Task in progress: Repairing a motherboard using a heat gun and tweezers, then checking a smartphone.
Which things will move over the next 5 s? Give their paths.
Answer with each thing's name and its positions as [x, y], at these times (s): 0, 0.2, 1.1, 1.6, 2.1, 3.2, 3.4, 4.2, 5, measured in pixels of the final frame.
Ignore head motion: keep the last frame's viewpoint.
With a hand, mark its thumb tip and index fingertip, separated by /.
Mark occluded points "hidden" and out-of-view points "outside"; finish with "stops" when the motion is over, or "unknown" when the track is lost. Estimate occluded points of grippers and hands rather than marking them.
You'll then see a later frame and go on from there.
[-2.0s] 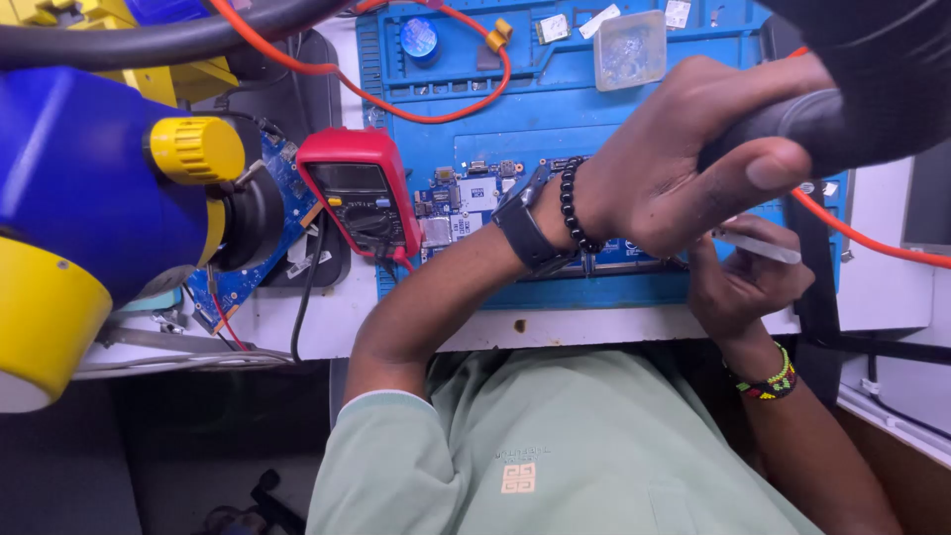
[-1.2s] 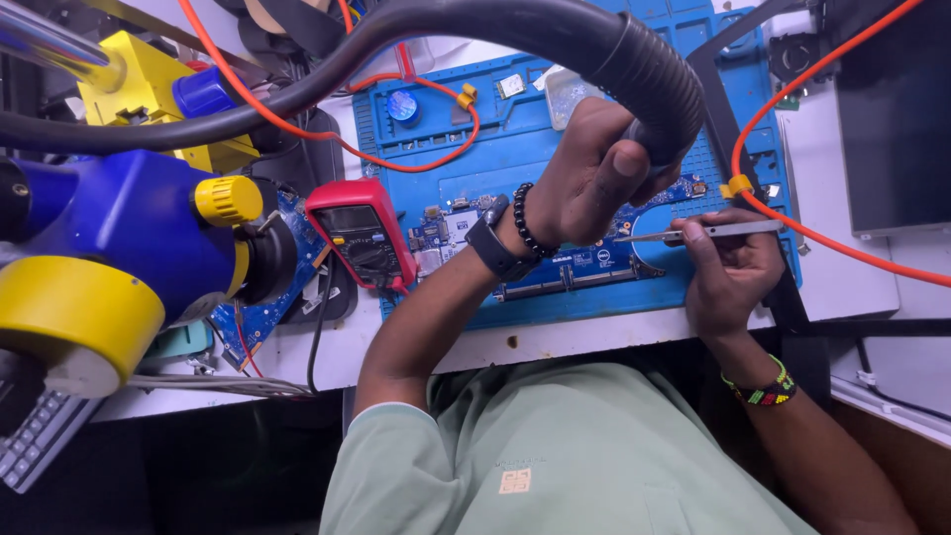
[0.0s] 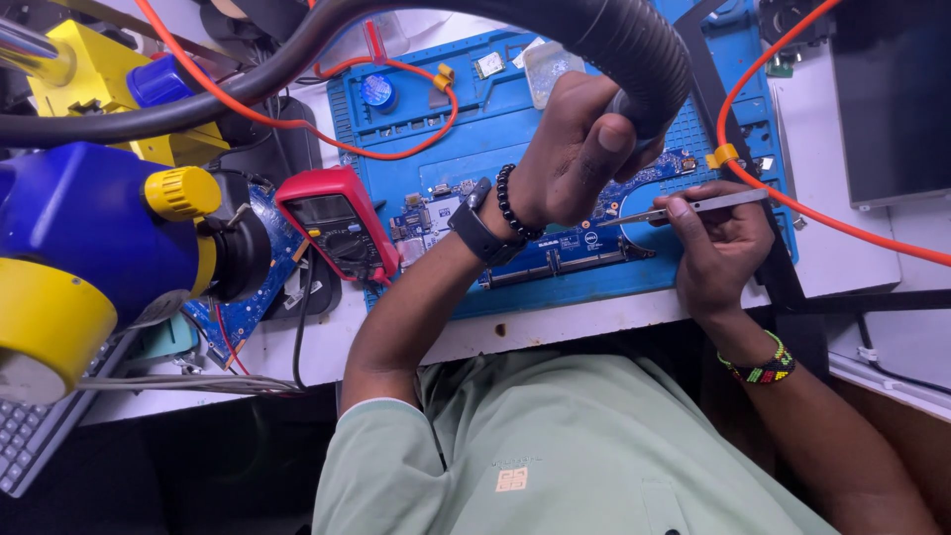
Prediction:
left hand: [618, 132]/[630, 163] [616, 137]/[623, 161] [620, 128]/[647, 142] [617, 128]/[638, 144] [620, 136]/[641, 145] [614, 129]/[634, 148] [618, 136]/[630, 150] [618, 124]/[635, 143] [621, 127]/[642, 149]

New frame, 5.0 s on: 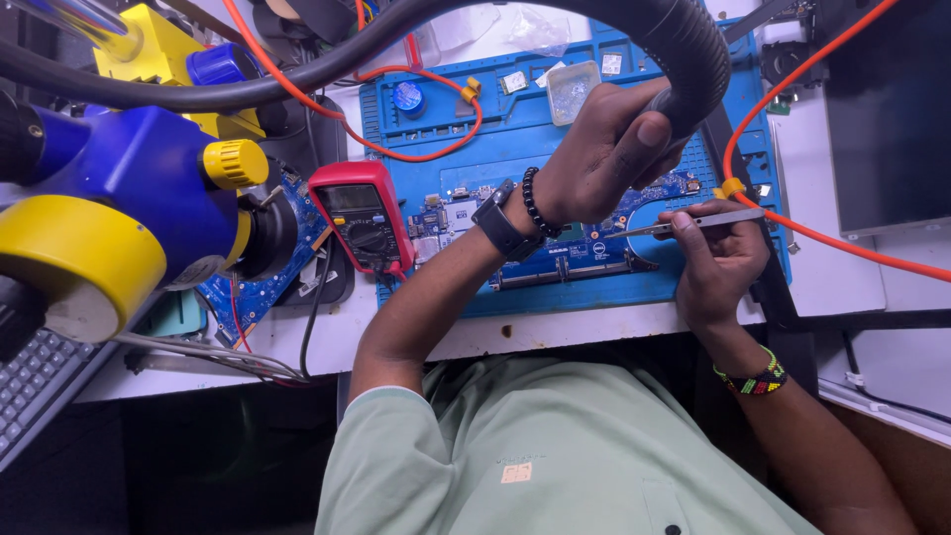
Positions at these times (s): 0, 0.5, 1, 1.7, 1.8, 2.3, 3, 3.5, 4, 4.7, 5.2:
metal tweezers: [685, 224] [685, 224] [685, 224] [685, 224] [686, 222] [690, 222] [690, 219] [686, 221] [695, 215] [702, 216] [705, 217]
left hand: [658, 125]/[665, 156] [652, 126]/[661, 150] [658, 125]/[661, 155] [654, 129]/[669, 152] [656, 130]/[662, 156] [671, 121]/[684, 141] [659, 124]/[684, 147] [657, 118]/[677, 146] [657, 119]/[665, 149] stops
right hand: [678, 213]/[695, 211] [680, 213]/[693, 211] [679, 212]/[693, 210] [681, 213]/[697, 209] [682, 212]/[698, 209] [692, 210]/[708, 209] [689, 206]/[701, 203] [683, 209]/[695, 203] [691, 209]/[779, 145] [701, 206]/[783, 144] [702, 207]/[779, 145]

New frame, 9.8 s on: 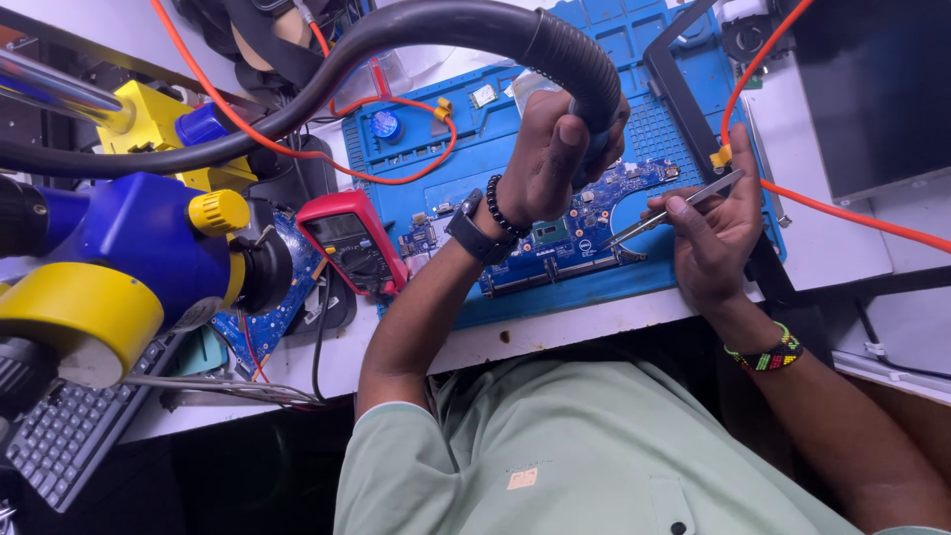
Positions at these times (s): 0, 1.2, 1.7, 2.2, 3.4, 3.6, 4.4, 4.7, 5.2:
right hand: [672, 199]/[741, 130] [672, 199]/[740, 131] [672, 199]/[740, 131] [672, 198]/[740, 132] [671, 198]/[740, 132] [672, 198]/[739, 131] [671, 198]/[738, 129] [674, 195]/[739, 128] [677, 197]/[688, 152]

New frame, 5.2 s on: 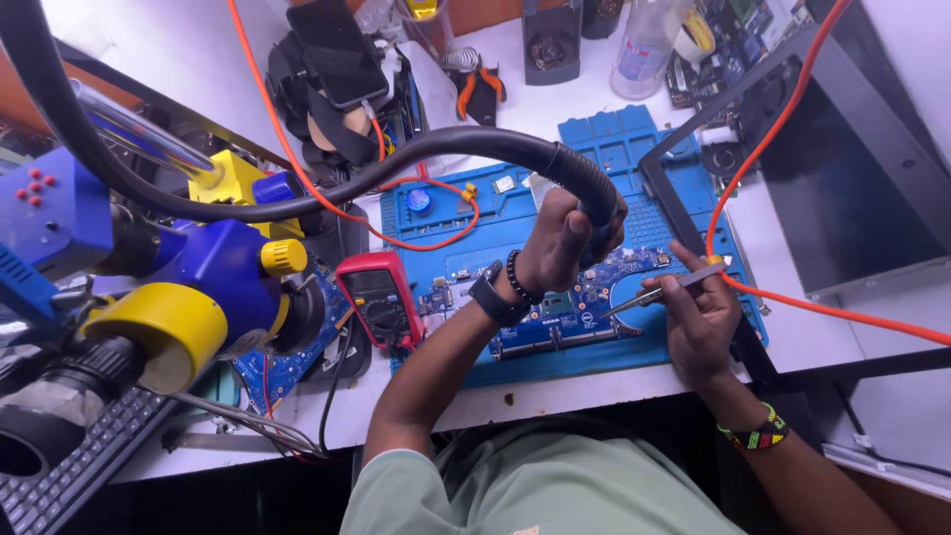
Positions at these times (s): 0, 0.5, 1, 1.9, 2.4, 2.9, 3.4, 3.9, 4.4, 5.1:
left hand: [583, 213]/[618, 248] [584, 212]/[619, 245] [587, 213]/[625, 242] [585, 208]/[624, 236] [588, 203]/[621, 234] [588, 207]/[612, 232] [585, 211]/[604, 232] [580, 206]/[600, 229] [582, 207]/[605, 230] [587, 205]/[616, 238]
right hand: [670, 281]/[679, 244] [670, 282]/[660, 278] [680, 274]/[709, 229] stops

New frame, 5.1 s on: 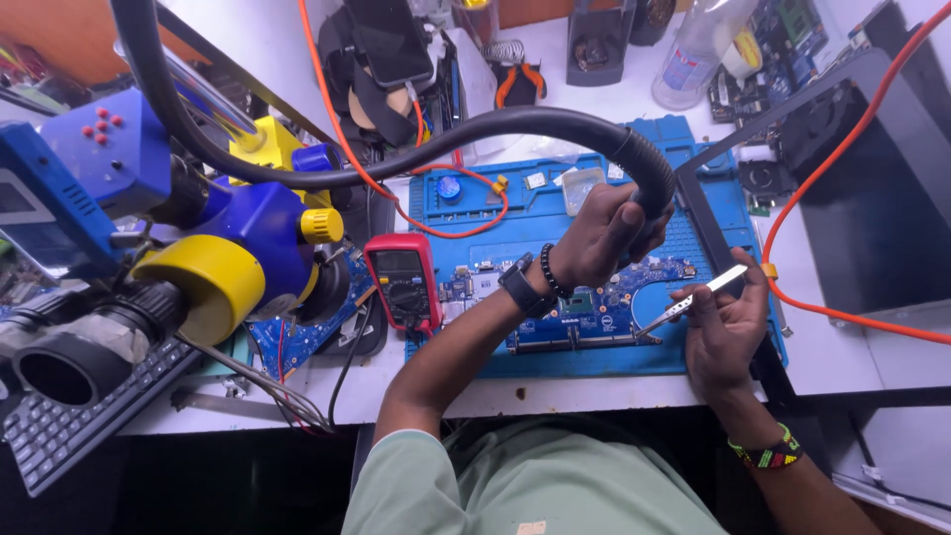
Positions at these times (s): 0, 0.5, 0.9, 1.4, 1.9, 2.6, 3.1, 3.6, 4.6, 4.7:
metal tweezers: [694, 300] [688, 297] [688, 298] [688, 300] [687, 301] [689, 305] [697, 303] [696, 304] [691, 307] [685, 325]
right hand: [704, 289]/[741, 251] [698, 286]/[747, 244] [698, 290]/[748, 245] [698, 292]/[753, 246] [696, 292]/[742, 246] [697, 293]/[708, 261] [704, 289]/[713, 257] [702, 289]/[713, 257] [696, 293]/[707, 261] [687, 313]/[687, 282]

